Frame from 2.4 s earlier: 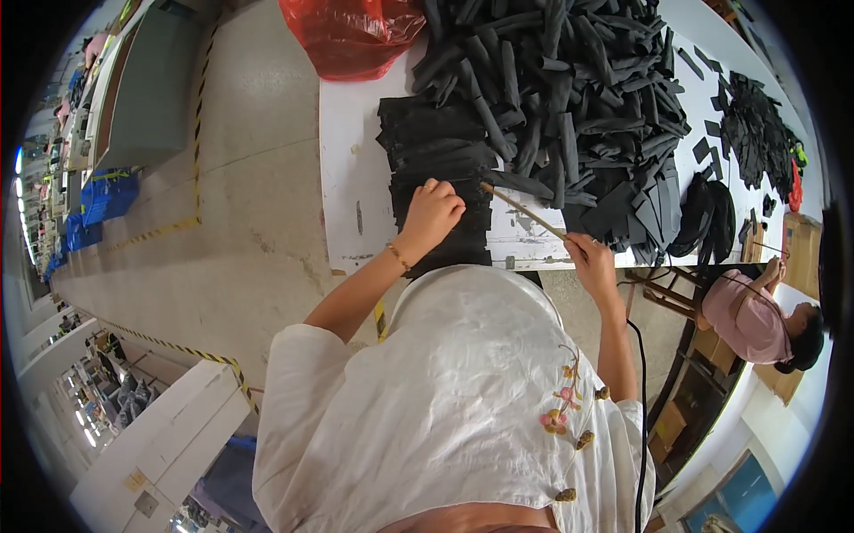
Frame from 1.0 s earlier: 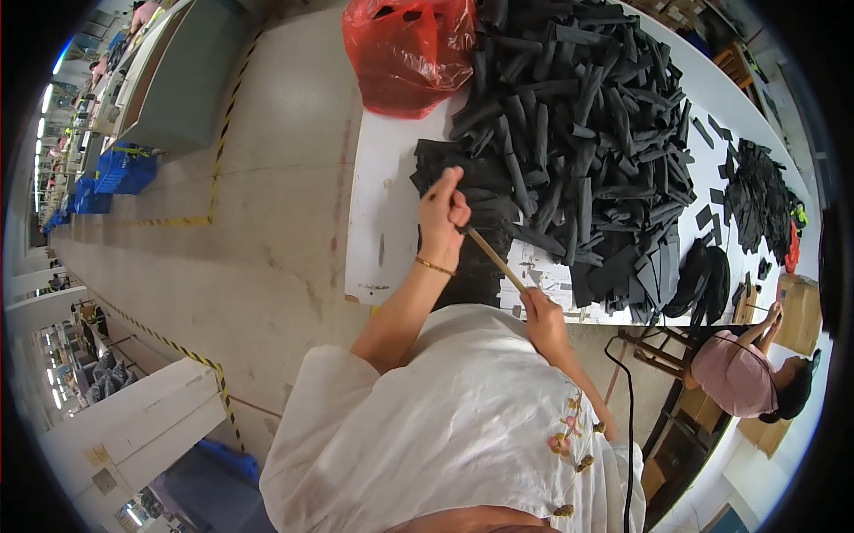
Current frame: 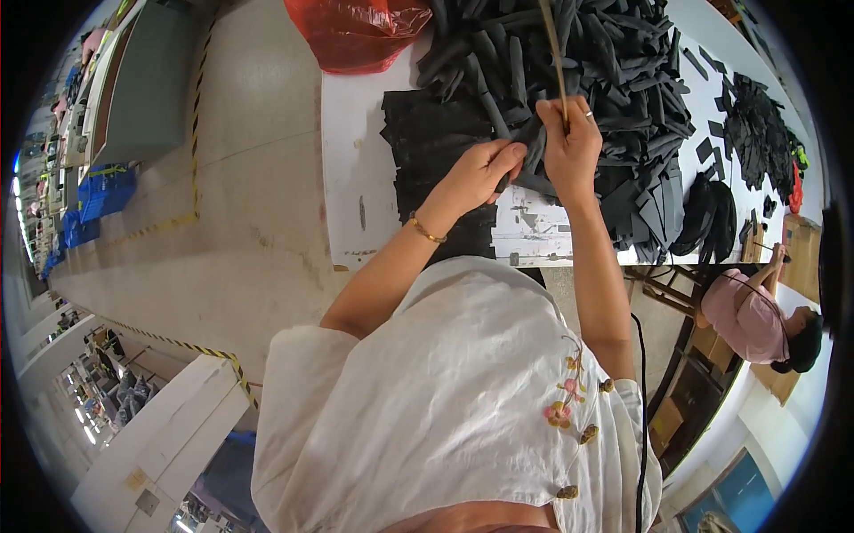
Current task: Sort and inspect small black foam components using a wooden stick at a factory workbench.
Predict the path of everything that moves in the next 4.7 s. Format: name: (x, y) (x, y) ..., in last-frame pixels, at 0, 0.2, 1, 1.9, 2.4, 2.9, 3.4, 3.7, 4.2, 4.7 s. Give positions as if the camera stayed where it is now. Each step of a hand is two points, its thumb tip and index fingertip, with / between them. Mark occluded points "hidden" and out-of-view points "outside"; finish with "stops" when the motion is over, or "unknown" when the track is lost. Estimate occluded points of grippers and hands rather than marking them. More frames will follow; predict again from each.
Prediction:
wooden stick: (555, 53) (578, 27) (542, 141) (455, 138) (509, 219) (559, 94) (636, 64) (697, 39) (539, 150) (536, 157)
black fabric sleeve: (526, 144) (529, 121) hidden hidden hidden hidden hidden hidden hidden hidden
black fabric sleeve: hidden hidden (456, 116) (467, 150) (469, 167) (499, 153) (549, 137) hidden hidden hidden
left hand: (524, 156)/(523, 177) (511, 153)/(503, 184) (456, 124)/(451, 119) (461, 131)/(470, 130) (456, 115)/(463, 123) (460, 111)/(466, 114) (524, 196)/(518, 219) (479, 131)/(476, 120) (481, 128)/(476, 124) (463, 124)/(457, 114)
right hand: (545, 106)/(552, 112) (556, 64)/(559, 71) (584, 174)/(585, 166) (489, 179)/(492, 182) (538, 272)/(544, 267) (519, 152)/(519, 147) (592, 89)/(583, 100) (675, 58)/(675, 68) (580, 187)/(579, 177) (578, 192)/(577, 184)

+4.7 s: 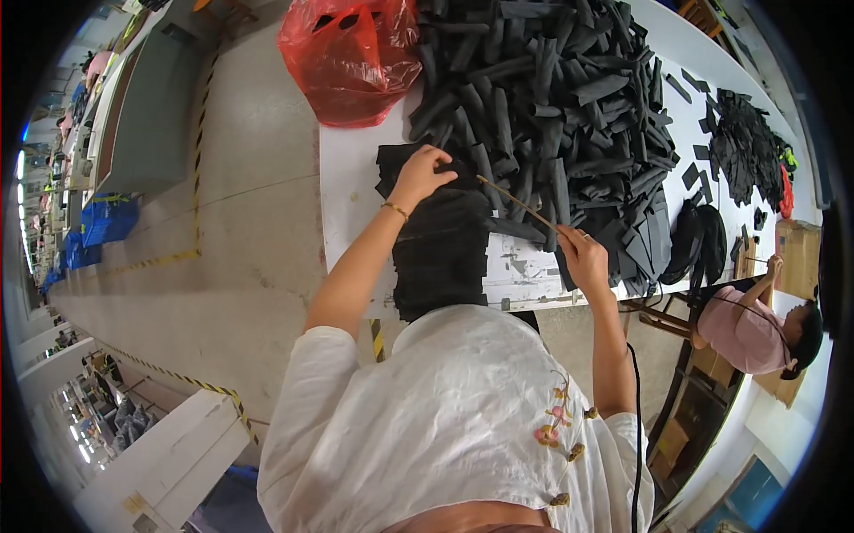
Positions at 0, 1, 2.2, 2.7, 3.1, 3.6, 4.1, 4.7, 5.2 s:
wooden stick: (522, 205) (448, 199) (518, 158) (643, 81) (545, 127) (516, 202) (455, 188) (477, 264) (496, 150)
black fabric sleeve: (447, 172) (439, 192) (482, 221) (551, 169) hidden hidden hidden hidden hidden
black fabric sleeve: hidden hidden hidden hidden hidden (442, 178) (454, 191) (424, 212) (475, 218)
left hand: (453, 175)/(446, 165) (419, 172)/(405, 148) (430, 168)/(448, 171) (520, 249)/(511, 273) (447, 183)/(444, 178) (446, 180)/(446, 173) (438, 162)/(393, 140) (394, 157)/(403, 161) (460, 166)/(465, 165)
right hand: (562, 237)/(562, 228) (487, 233)/(483, 227) (503, 221)/(510, 228) (598, 116)/(594, 136) (578, 180)/(575, 170) (562, 229)/(560, 217) (493, 228)/(490, 222) (511, 308)/(518, 307) (499, 216)/(503, 231)

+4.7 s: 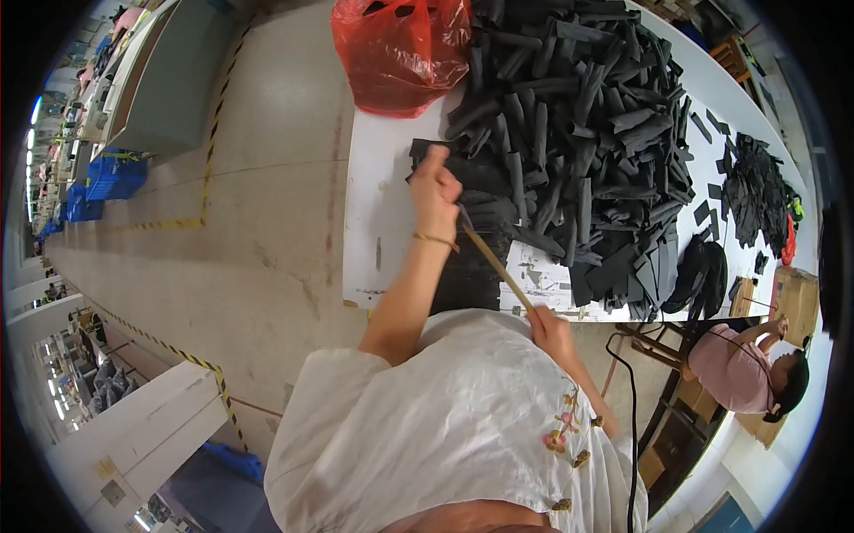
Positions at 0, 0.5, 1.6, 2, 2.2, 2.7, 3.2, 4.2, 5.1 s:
wooden stick: (499, 269) (538, 163) (553, 212) (509, 197) (473, 192) (508, 273) (562, 173) (554, 216) (480, 228)
black fabric sleeve: (459, 211) (508, 224) hidden hidden hidden hidden hidden hidden hidden
black fabric sleeve: hidden hidden (483, 180) (515, 195) (488, 208) (470, 209) (528, 226) hidden hidden
black fabric sleeve: hidden hidden hidden hidden hidden hidden hidden (483, 185) (457, 196)
left hand: (438, 151)/(446, 157) (501, 172)/(505, 172) (487, 181)/(485, 175) (526, 195)/(524, 170) (491, 192)/(499, 194) (439, 143)/(453, 150) (528, 200)/(530, 201) (488, 190)/(485, 183) (450, 165)/(460, 171)
right hand: (527, 316)/(533, 316) (531, 225)/(532, 240) (594, 248)/(595, 235) (535, 227)/(533, 217) (505, 234)/(507, 236) (538, 323)/(543, 324) (541, 220)/(541, 222) (593, 250)/(594, 242) (505, 259)/(507, 255)

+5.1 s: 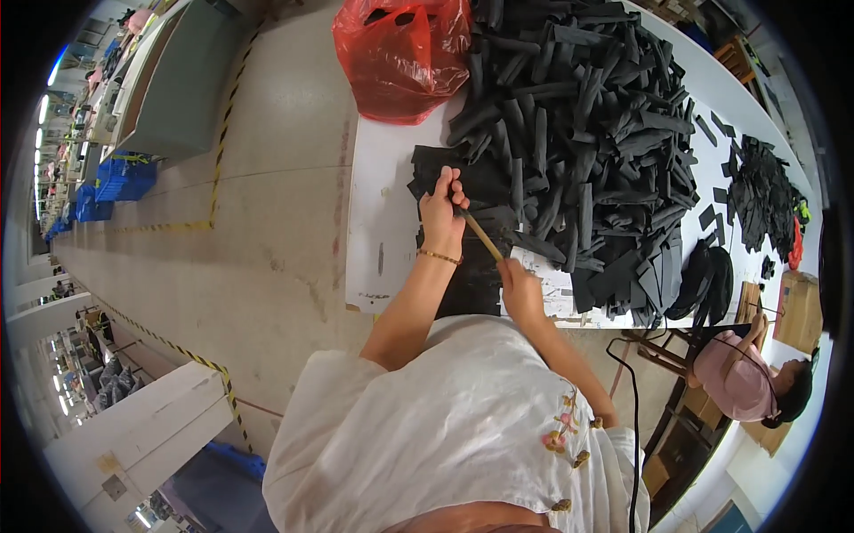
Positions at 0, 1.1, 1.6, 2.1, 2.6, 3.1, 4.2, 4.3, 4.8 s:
wooden stick: (479, 233) (654, 123) (561, 198) (527, 211) (481, 216) (516, 280) (644, 106) (595, 144) (538, 220)
black fabric sleeve: (455, 201) (574, 197) hidden hidden hidden hidden hidden hidden hidden
black fabric sleeve: hidden hidden (478, 190) (506, 205) (475, 206) (473, 207) hidden hidden hidden
left hand: (447, 171)/(458, 177) (549, 239)/(543, 262) (489, 196)/(488, 191) (510, 215)/(513, 206) (464, 169)/(475, 177) (441, 143)/(457, 152) (492, 177)/(493, 170) (489, 184)/(491, 180) (494, 184)/(497, 178)
right hand: (504, 264)/(507, 260) (622, 142)/(616, 161) (600, 241)/(600, 228) (553, 238)/(551, 223) (504, 250)/(507, 252) (538, 336)/(547, 332) (632, 155)/(629, 158) (599, 201)/(598, 201) (569, 251)/(570, 241)

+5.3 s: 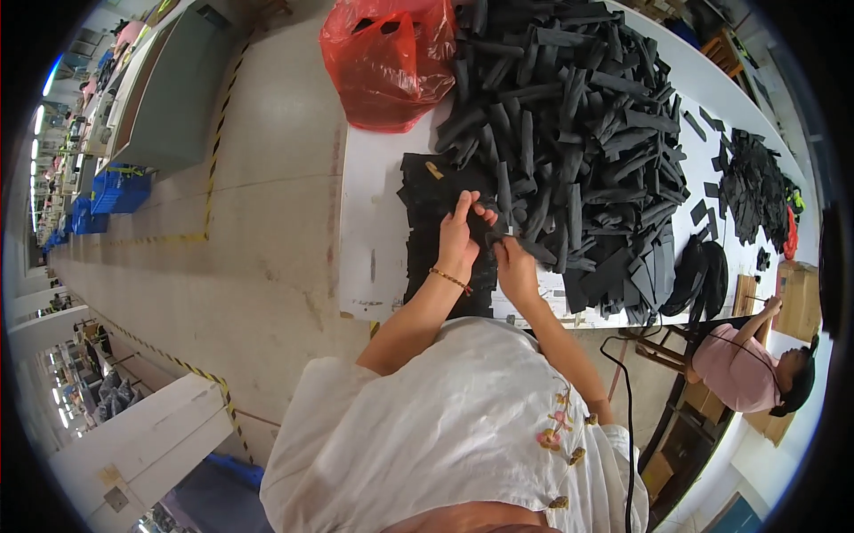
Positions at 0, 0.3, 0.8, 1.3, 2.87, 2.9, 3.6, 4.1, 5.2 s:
wooden stick: (466, 204) (492, 271) (536, 169) (612, 205) (709, 190) (712, 178) (696, 96) (557, 191) (487, 233)
black fabric sleeve: (478, 220) (452, 216) (495, 216) hidden (618, 204) (625, 194) (607, 122) hidden hidden
black fabric sleeve: hidden hidden hidden hidden hidden hidden hidden (469, 181) (477, 210)
left hand: (466, 190)/(477, 195) (431, 167)/(442, 176) (449, 168)/(461, 176) (498, 210)/(504, 207) (541, 280)/(536, 301) (537, 286)/(532, 307) (540, 227)/(545, 238) (475, 187)/(474, 181) (472, 179)/(476, 185)
right hand: (499, 246)/(501, 243) (523, 320)/(529, 325) (512, 231)/(514, 231) (583, 242)/(577, 242) (644, 193)/(640, 196) (663, 182)/(657, 183) (649, 113)/(647, 114) (577, 237)/(577, 232) (505, 262)/(511, 265)

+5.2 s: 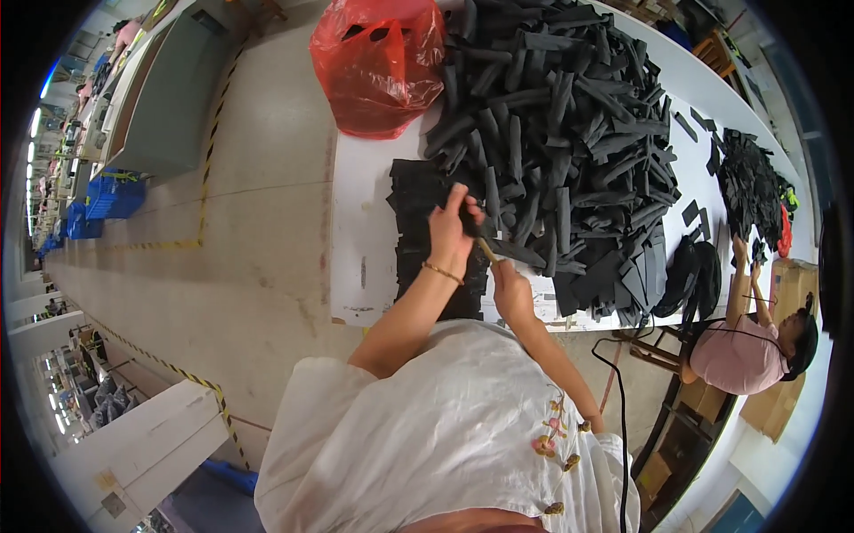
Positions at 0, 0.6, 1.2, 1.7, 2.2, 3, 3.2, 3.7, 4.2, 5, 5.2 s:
wooden stick: (476, 239) (549, 270) (557, 142) (616, 105) (521, 223) (477, 265) (502, 300) (554, 175) (680, 97) (516, 228) (493, 216)
black fabric sleeve: (466, 216) (475, 212) (534, 227) hidden hidden hidden hidden hidden hidden hidden hidden
black fabric sleeve: hidden hidden hidden hidden (461, 188) (444, 212) (456, 231) (513, 236) (585, 128) hidden hidden
black fabric sleeve: hidden hidden hidden hidden hidden hidden hidden hidden hidden (460, 194) (499, 220)
left hand: (461, 185)/(465, 191) (435, 160)/(437, 167) (526, 245)/(522, 264) (467, 185)/(468, 176) (464, 187)/(466, 182) (437, 179)/(440, 194) (421, 163)/(430, 177) (520, 225)/(519, 230) (513, 231)/(513, 251) (465, 191)/(465, 187) (500, 226)/(501, 222)
right hand: (495, 267)/(501, 270) (536, 321)/(548, 314) (555, 199)/(562, 220) (611, 156)/(615, 148) (562, 255)/(561, 248) (501, 309)/(505, 313) (525, 345)/(533, 352) (523, 224)/(524, 227) (621, 114)/(617, 118) (552, 259)/(552, 248) (521, 244)/(520, 230)

